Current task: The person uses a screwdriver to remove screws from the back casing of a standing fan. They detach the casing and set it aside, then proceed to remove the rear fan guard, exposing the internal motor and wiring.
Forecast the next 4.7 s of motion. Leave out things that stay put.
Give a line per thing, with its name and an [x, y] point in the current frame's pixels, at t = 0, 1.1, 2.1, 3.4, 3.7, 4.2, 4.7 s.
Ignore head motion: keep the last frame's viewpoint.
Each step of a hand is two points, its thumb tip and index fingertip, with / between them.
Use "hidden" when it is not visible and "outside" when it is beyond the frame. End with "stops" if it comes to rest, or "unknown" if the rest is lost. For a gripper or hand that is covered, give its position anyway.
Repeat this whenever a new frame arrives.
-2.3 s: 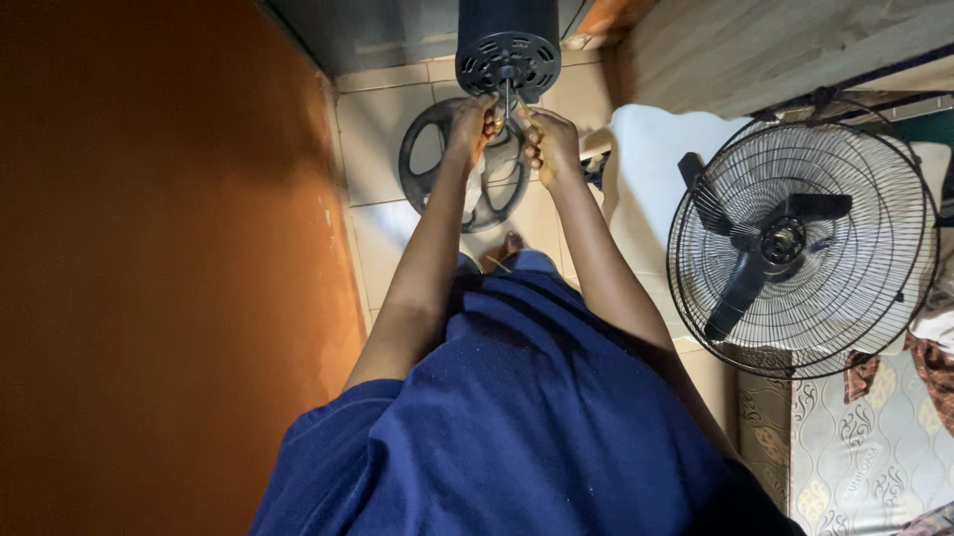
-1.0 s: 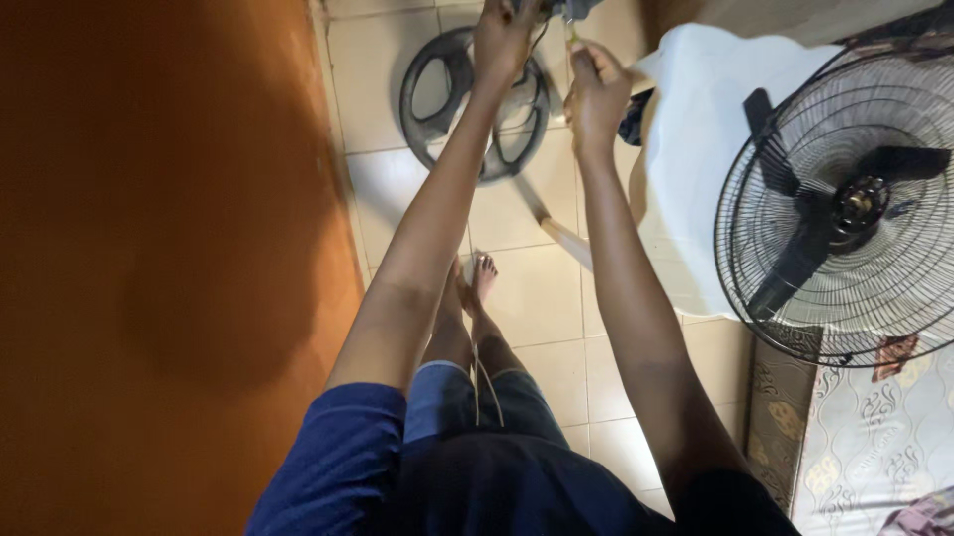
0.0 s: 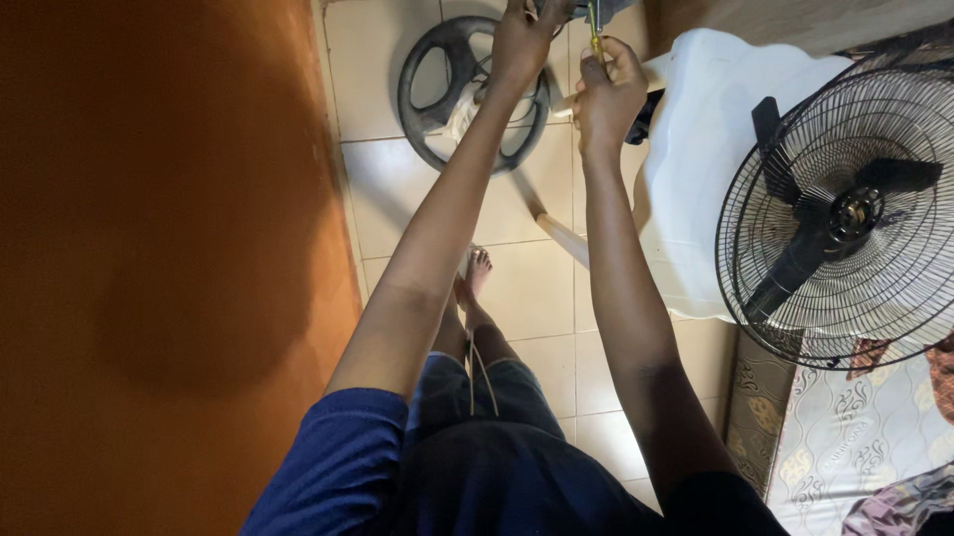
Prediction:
yellow-handled screwdriver: [596, 42] [598, 24] [588, 53] [590, 34] [589, 31] [590, 50] [593, 21]
standing fan body with dark motor housing: [514, 45] [487, 61] [480, 76] stops
right hand: [587, 49]/[593, 42] [605, 23]/[590, 36] [587, 38]/[573, 40] [597, 39]/[579, 29] [595, 43]/[584, 31] [580, 39]/[574, 35] [583, 27]/[581, 20]

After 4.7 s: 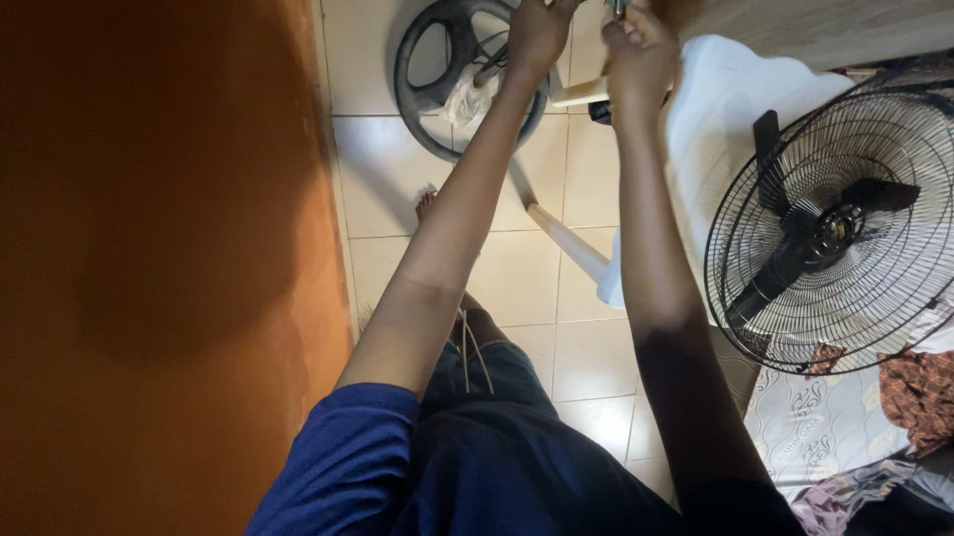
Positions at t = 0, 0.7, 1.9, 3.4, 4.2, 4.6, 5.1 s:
yellow-handled screwdriver: [620, 15] [620, 21] [620, 43] [631, 27] [634, 52] [631, 53] [623, 29]
right hand: [610, 20]/[608, 12] [616, 27]/[625, 6] [637, 7]/outside [637, 28]/[636, 22] [634, 37]/[618, 33] stops

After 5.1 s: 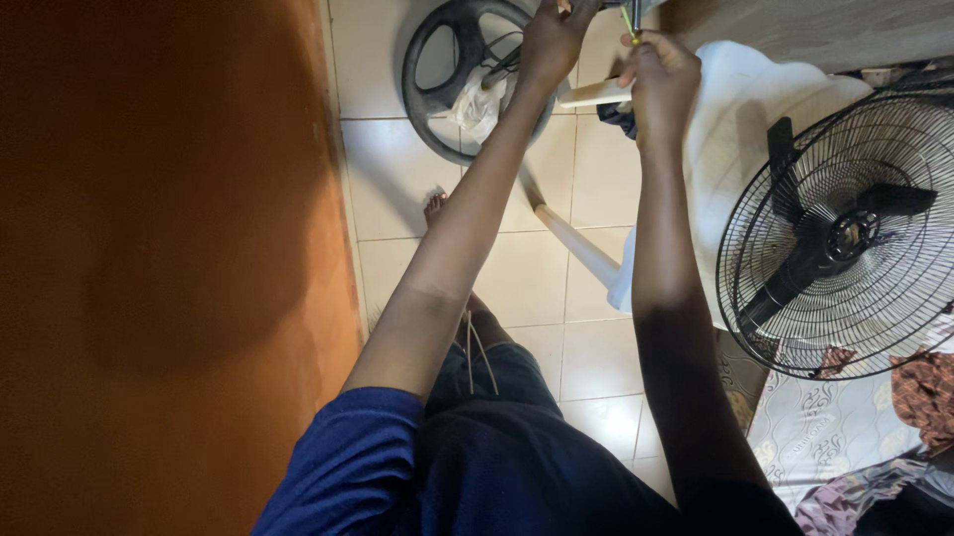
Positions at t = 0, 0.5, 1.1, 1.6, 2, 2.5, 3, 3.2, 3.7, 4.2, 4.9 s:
yellow-handled screwdriver: [630, 30] [638, 43] [631, 39] [636, 43] [635, 55] [646, 60] [645, 9] [639, 17] [637, 8] [611, 32] outside
round black vented motor cover: hidden hidden hidden hidden hidden [625, 1] outside outside outside outside outside
standing fan body with dark motor housing: [499, 71] [496, 71] [495, 71] [494, 72] [495, 71] [507, 64] [517, 54] [521, 47] [532, 3] outside outside
left hand: outside/[570, 4] outside/[569, 6] outside/[564, 4] outside [600, 2]/[568, 5] [599, 9]/[565, 49] [597, 8]/[571, 42] [596, 4]/[576, 30] outside/[585, 17] outside/[588, 23] outside
right hand: [644, 41]/[626, 38] [639, 47]/[643, 29] [635, 50]/[627, 43] [631, 49]/[634, 35] [623, 49]/[641, 27] [622, 53]/[628, 45] [618, 7]/[636, 4] [619, 5]/[635, 4] outside [584, 32]/[596, 20] outside

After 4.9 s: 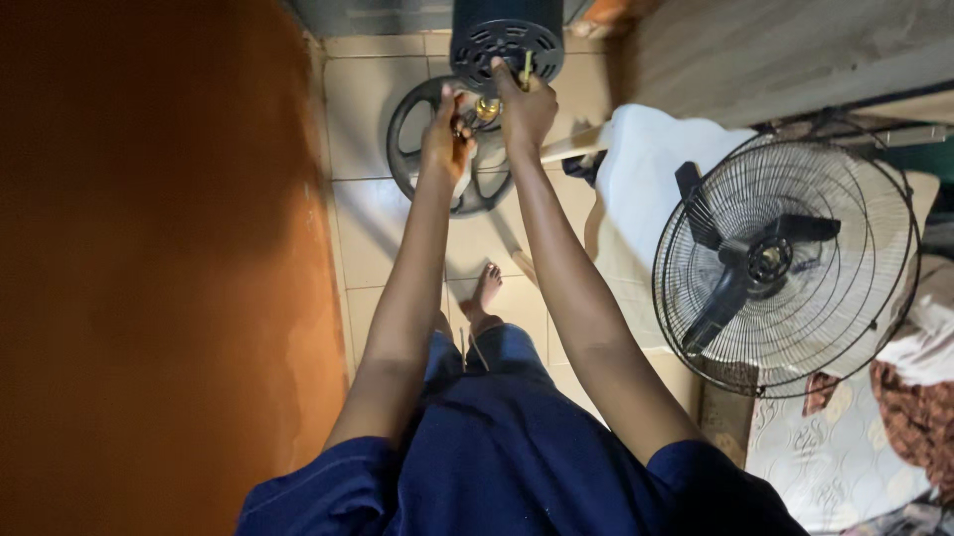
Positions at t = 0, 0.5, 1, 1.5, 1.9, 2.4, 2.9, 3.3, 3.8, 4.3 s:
yellow-handled screwdriver: [526, 70] [557, 108] [540, 265] [612, 308] [668, 341] [738, 383] [724, 387] [657, 412] [697, 436] [743, 463]
round black vented motor cover: [507, 55] [553, 76] [555, 208] [570, 384] [640, 433] [772, 376] [797, 377] stops
standing fan body with dark motor housing: [507, 21] [566, 20] [573, 74] [520, 182] stops
wire fan guard with black blades: [781, 265] [781, 265] [781, 265] [781, 265] [781, 265] [781, 265] [781, 265] [781, 265] [781, 265] [733, 353]
left hand: [448, 92]/[468, 100] [493, 70]/[496, 86] [480, 95]/[499, 123] [524, 334]/[526, 340] [584, 369]/[589, 378] [670, 307]/[650, 323] [654, 336]/[670, 330] [694, 389]/[696, 385] [710, 421]/[708, 397] [610, 363]/[600, 318]
right hand: [497, 62]/[506, 82] [538, 86]/[534, 98] [540, 224]/[540, 221] [544, 378]/[555, 368] [566, 444]/[567, 438] [722, 369]/[715, 363] [732, 373]/[725, 370] [663, 386]/[656, 384] [677, 386]/[667, 375] [755, 438]/[749, 424]

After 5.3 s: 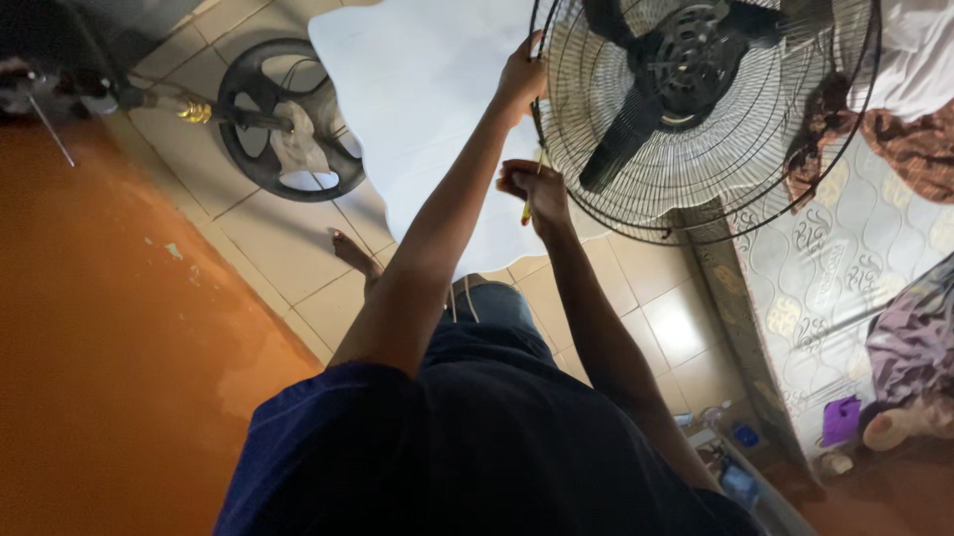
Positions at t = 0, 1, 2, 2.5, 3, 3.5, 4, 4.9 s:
yellow-handled screwdriver: [529, 203] [525, 125] [507, 54] [501, 52] [488, 87] [347, 184] [297, 114] outside
standing fan body with dark motor housing: [45, 77] [45, 77] [45, 77] [45, 77] [45, 77] [45, 77] outside outside
wire fan guard with black blades: [698, 77] outside stops
small metal screws: hidden hidden [477, 63] [448, 23] stops
left hand: [537, 63]/[540, 30] [545, 457]/[566, 418] [485, 136]/[476, 95] [485, 124]/[473, 77] [437, 144]/[417, 114] [264, 192]/[266, 184] [236, 85]/[220, 71] [208, 92]/[198, 74]
right hand: [519, 171]/[507, 164] [515, 102]/[506, 100] [505, 66]/[497, 46] [497, 68]/[491, 50] [479, 87]/[468, 84] [337, 164]/[327, 172] [284, 100]/[282, 104] outside

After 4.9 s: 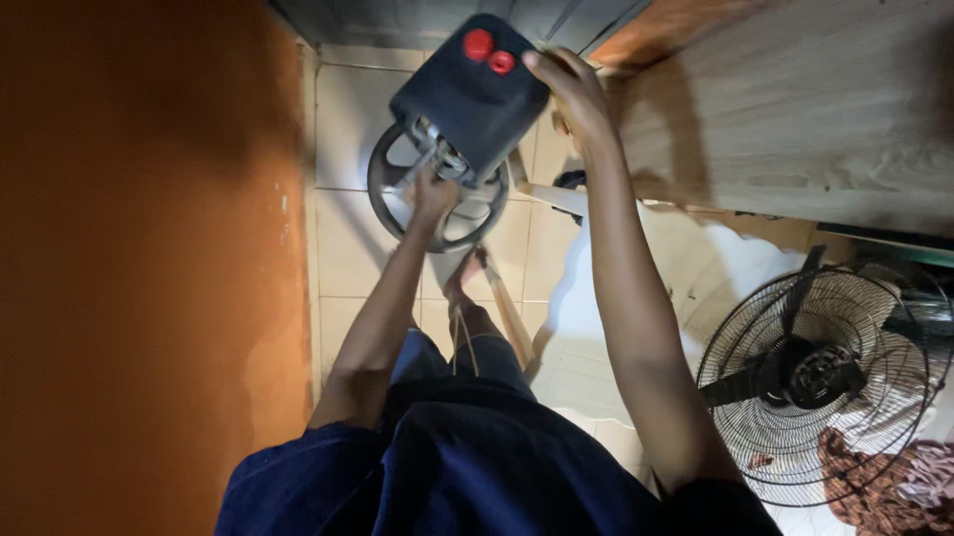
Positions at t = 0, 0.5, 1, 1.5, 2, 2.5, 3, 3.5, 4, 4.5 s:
yellow-handled screwdriver: [563, 119] [553, 257] [554, 254] [555, 251] [520, 156] [567, 154] [557, 173] [546, 148] [555, 149] [631, 136]
standing fan body with dark motor housing: [471, 98] [498, 177] [495, 169] [514, 163] [525, 143] [530, 143] [542, 153] stops
small red fan knob: [502, 63] [502, 63] [502, 63] [502, 63] [526, 166] hidden hidden hidden hidden hidden
large red fan knob: [477, 45] [477, 45] [477, 45] [477, 45] [477, 45] [477, 45] [554, 170] [554, 163] [556, 166] [612, 137]
left hand: [451, 172]/[454, 156] [451, 193]/[452, 160] [459, 121]/[466, 106] [502, 199]/[455, 164] [509, 174]/[458, 138] [515, 166]/[457, 131] [533, 179]/[466, 133] stops
right hand: [533, 62]/[533, 68] [536, 230]/[546, 226] [497, 227]/[499, 225] [528, 242]/[534, 234] [515, 175]/[526, 156] [547, 146]/[569, 172] [544, 182]/[562, 163] [537, 169]/[560, 160] [540, 181]/[568, 168] [615, 155]/[617, 130]

